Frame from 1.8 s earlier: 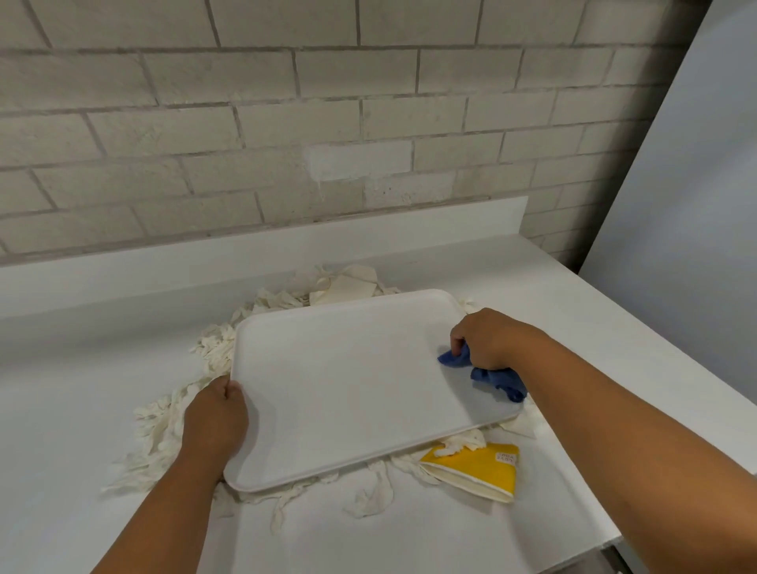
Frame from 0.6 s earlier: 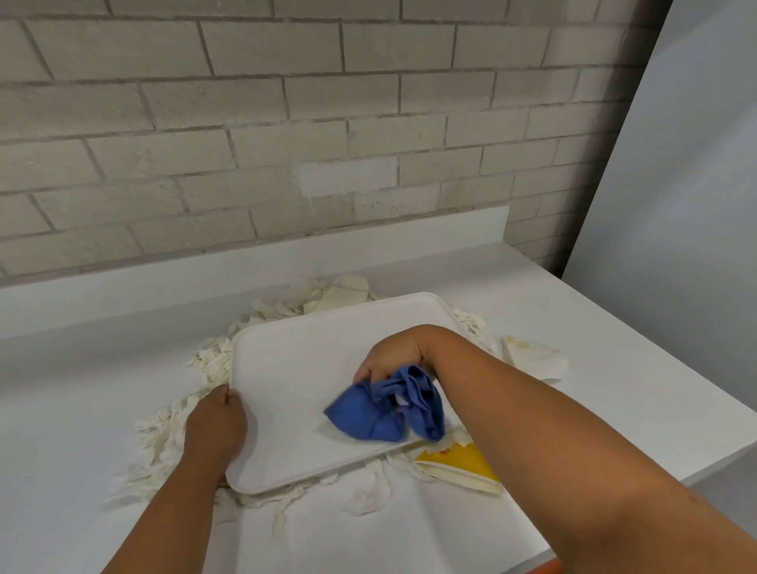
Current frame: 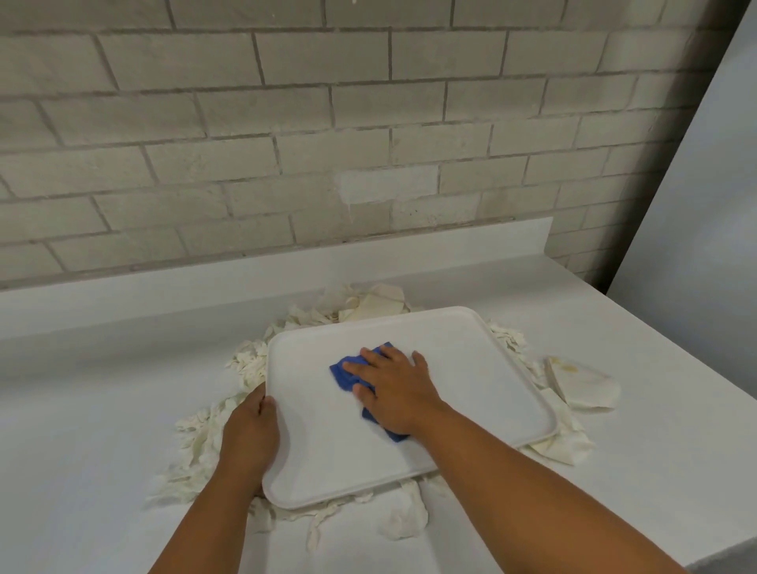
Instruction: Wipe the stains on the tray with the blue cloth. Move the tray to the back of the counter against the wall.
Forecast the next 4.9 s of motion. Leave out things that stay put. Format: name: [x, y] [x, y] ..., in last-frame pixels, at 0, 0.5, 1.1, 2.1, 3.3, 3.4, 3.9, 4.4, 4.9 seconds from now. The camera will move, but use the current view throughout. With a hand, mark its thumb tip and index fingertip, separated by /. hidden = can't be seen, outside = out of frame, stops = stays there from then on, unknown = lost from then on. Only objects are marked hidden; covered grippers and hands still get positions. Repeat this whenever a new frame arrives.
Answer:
white plastic tray: [405, 400] [408, 397] [406, 399] [393, 399] [411, 358] [427, 356] [513, 308] [598, 268] [628, 264]
blue cloth: [369, 385] [333, 360] [303, 423] [355, 381] [606, 483] stops
left hand: [265, 395]/[268, 380] [262, 395]/[270, 378] [259, 398]/[285, 395] [255, 386]/[261, 377] [291, 355]/[299, 350] [306, 347]/[311, 344] [402, 304]/[408, 303] [497, 288]/[501, 275] [531, 323]/[530, 295]
right hand: [357, 380]/[346, 357] [313, 345]/[314, 331] [280, 421]/[272, 406] [364, 399]/[346, 377] [640, 386]/[649, 382] [636, 345]/[623, 356] [639, 331]/[633, 323] [717, 292]/[705, 280] [734, 282]/[736, 265]

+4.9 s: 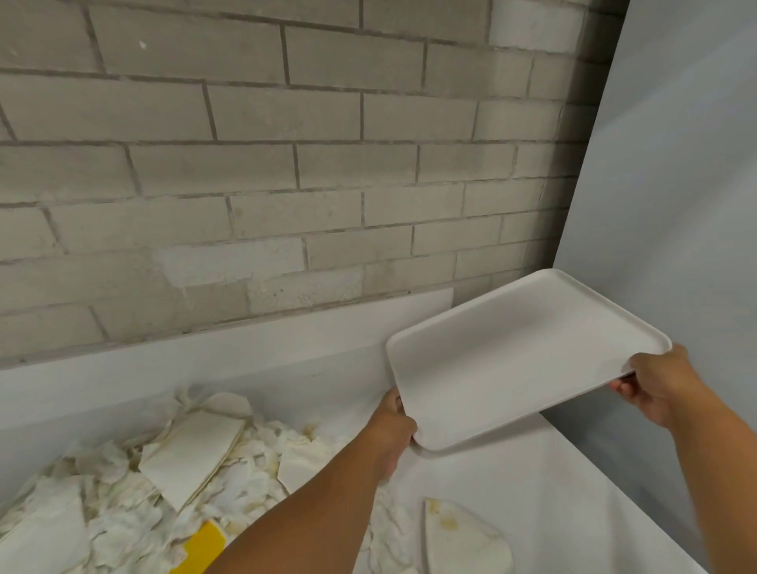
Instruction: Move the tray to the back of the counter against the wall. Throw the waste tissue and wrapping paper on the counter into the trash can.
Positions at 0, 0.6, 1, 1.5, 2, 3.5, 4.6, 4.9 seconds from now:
white plastic tray: [520, 355] [451, 380] [406, 396] [395, 401] [395, 399] [391, 405] stops
blue cloth: outside outside outside outside outside [564, 535] [527, 454] [541, 458]
left hand: [413, 439]/[416, 394] [357, 430]/[338, 396] [312, 445]/[298, 410] [299, 450]/[287, 423] [374, 444]/[374, 405] [567, 568]/[557, 534] [305, 529]/[317, 503] [312, 528]/[321, 508]
right hand: [635, 376]/[636, 351] [557, 403]/[558, 385] [511, 407]/[518, 415] [507, 396]/[527, 392] outside outside [548, 474]/[558, 469] [507, 482]/[502, 465]

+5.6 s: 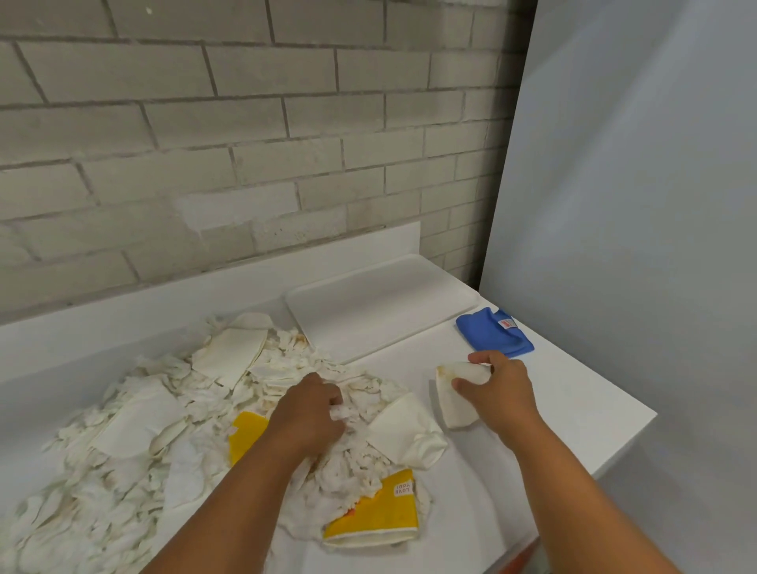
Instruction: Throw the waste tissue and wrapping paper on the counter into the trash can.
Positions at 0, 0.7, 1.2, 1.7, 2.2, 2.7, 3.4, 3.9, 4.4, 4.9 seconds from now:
stained white paper wrapper: [459, 393] [484, 457] [584, 459] outside outside outside hidden hidden hidden hidden
wad of torn white tissue: [341, 412] [317, 326] [504, 365] [718, 499] outside outside hidden hidden hidden hidden
crumpled white paper wrapper: [407, 432] [407, 432] [407, 432] [407, 432] [407, 432] [407, 432] [395, 426] [386, 422] [297, 373] [279, 374]
small clump of white tissue: hidden hidden hidden hidden hidden hidden hidden hidden [353, 386] [367, 408]
left hand: [349, 421]/[343, 401] [289, 310]/[296, 293] [478, 337]/[485, 326] [710, 464]/[702, 454] [661, 552]/[671, 546] [664, 559]/[677, 555] [476, 394]/[486, 385] [342, 413]/[342, 388] [284, 382]/[280, 371] [262, 382]/[262, 377]
right hand: [453, 377]/[468, 355] [488, 430]/[503, 414] [575, 436]/[589, 419] [750, 525]/[756, 504] outside outside/[701, 564] [514, 425]/[501, 420] [396, 431]/[412, 391] [355, 401]/[362, 363] [369, 413]/[370, 404]

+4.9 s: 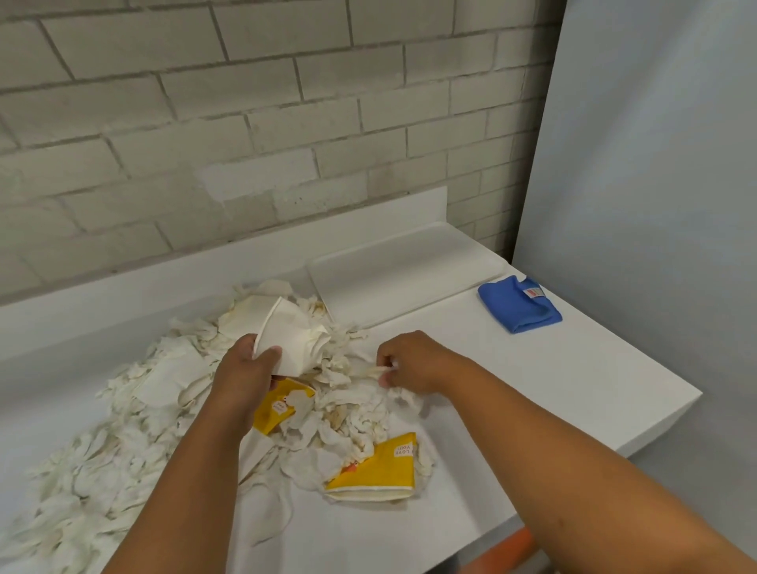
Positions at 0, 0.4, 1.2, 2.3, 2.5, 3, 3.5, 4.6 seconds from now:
crumpled white paper wrapper: [291, 337] [315, 330] [355, 336] [709, 526] [695, 540] outside hidden hidden
small clump of white tissue: [376, 373] [420, 330] [413, 372] outside outside outside hidden hidden
left hand: [274, 344]/[274, 339] [298, 339]/[299, 332] [340, 341]/[341, 332] [690, 518]/[712, 490] [678, 534]/[692, 514] [676, 544]/[688, 532] [702, 420]/[713, 415] [329, 431]/[343, 419]
right hand: [378, 378]/[380, 370] [407, 325]/[409, 314] [409, 403]/[416, 386] [743, 569]/[746, 568] outside outside [756, 429]/[739, 416] [384, 479]/[399, 429]

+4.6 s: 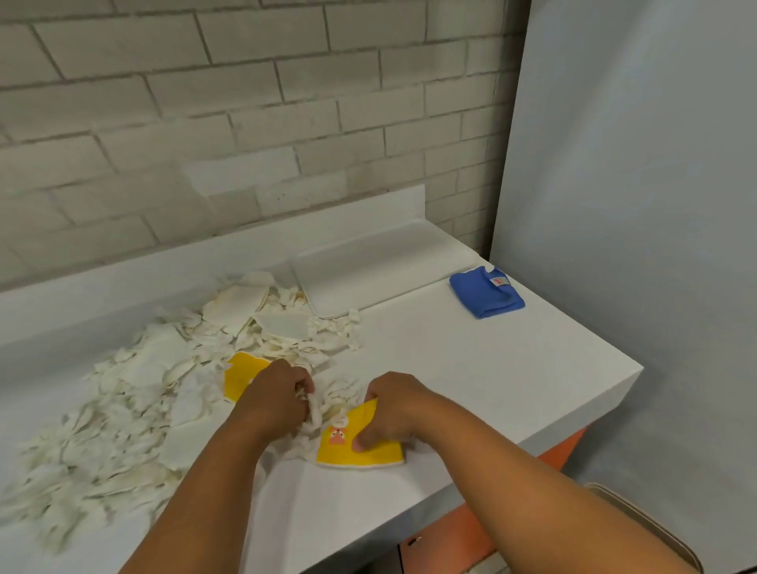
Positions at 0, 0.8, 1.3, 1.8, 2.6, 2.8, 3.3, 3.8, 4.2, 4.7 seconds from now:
yellow printed paper wrapper: [358, 438] [339, 427] [377, 370] [371, 429] [470, 386] [562, 392] [691, 537] [665, 559] [603, 554] [603, 554]
thin strip of white tissue: [315, 408] [264, 378] [276, 377] [307, 399] [411, 361] [497, 363] [672, 492] [653, 545] [649, 566] hidden
left hand: [304, 405]/[317, 394] [246, 356]/[255, 350] [254, 348]/[262, 341] [313, 409]/[315, 387] [391, 355]/[394, 348] [472, 354]/[474, 346] [657, 485]/[661, 481] [634, 519]/[649, 525] [648, 492]/[664, 495] [577, 391]/[593, 388]
right hand: [352, 444]/[369, 403] [335, 443]/[330, 399] [367, 387]/[364, 360] [368, 444]/[355, 405] [463, 396]/[456, 367] [559, 402]/[557, 381] [697, 541]/[694, 510] [687, 551]/[681, 543] [673, 517]/[665, 514] [587, 405]/[587, 405]

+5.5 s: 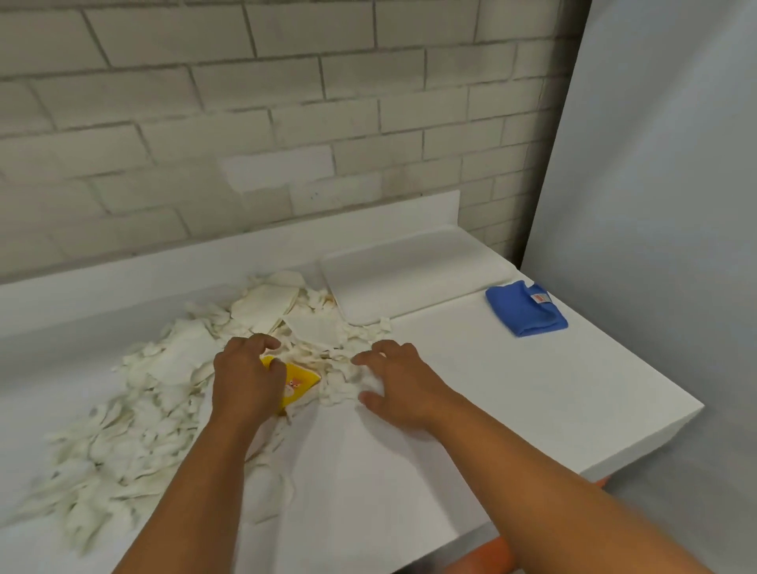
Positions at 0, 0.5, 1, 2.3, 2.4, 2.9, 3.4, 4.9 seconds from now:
bunch of white tissue and paper: [319, 331] [305, 336] [316, 315] [379, 364] [379, 380] [369, 380] [390, 341] outside
long twisted strip of white tissue: hidden hidden hidden hidden hidden hidden [323, 402] [741, 551]
left hand: [272, 362]/[277, 344] [216, 366]/[222, 353] [252, 347]/[256, 336] [352, 358]/[361, 351] [353, 386]/[366, 367] [357, 391]/[366, 383] [331, 363]/[335, 344] [750, 517]/[742, 508]
right hand: [359, 390]/[350, 353] [315, 355]/[314, 332] [335, 314]/[327, 317] [405, 360]/[391, 346] [399, 385]/[389, 353] [357, 394]/[365, 347] [393, 348]/[393, 337] outside

